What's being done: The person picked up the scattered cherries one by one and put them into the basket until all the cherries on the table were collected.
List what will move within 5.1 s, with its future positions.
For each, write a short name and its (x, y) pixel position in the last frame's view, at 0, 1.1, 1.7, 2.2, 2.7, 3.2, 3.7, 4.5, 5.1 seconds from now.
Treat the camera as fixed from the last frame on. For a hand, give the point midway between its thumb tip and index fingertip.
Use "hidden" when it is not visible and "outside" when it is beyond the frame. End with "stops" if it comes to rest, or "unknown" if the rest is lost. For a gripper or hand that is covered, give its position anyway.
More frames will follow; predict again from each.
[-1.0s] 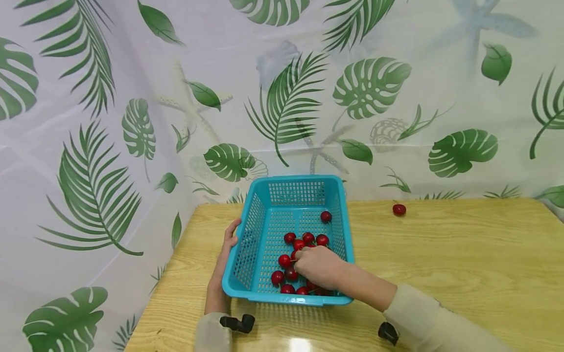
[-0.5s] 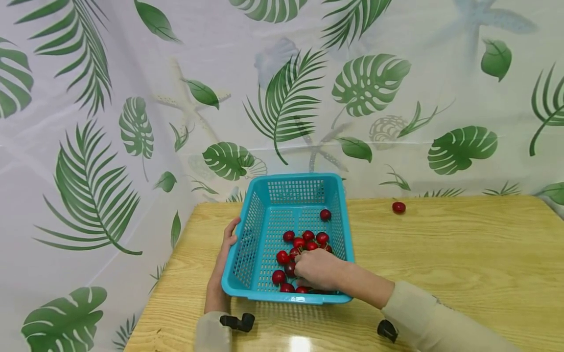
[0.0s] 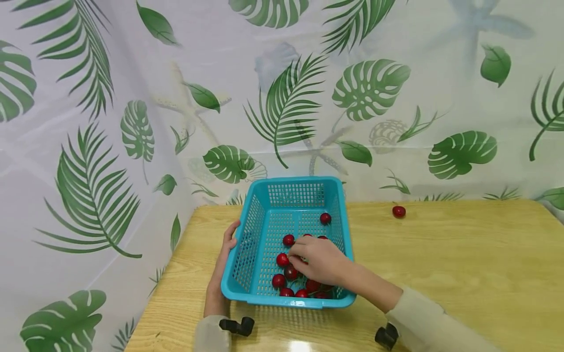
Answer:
red cherry: (399, 211) hidden (398, 223) (399, 224) (397, 221) (387, 217) (368, 197) (292, 236) hidden
right hand: (300, 252) (388, 200) (395, 208) (405, 216) (410, 225) (400, 220) (377, 210) (316, 242) (319, 276)

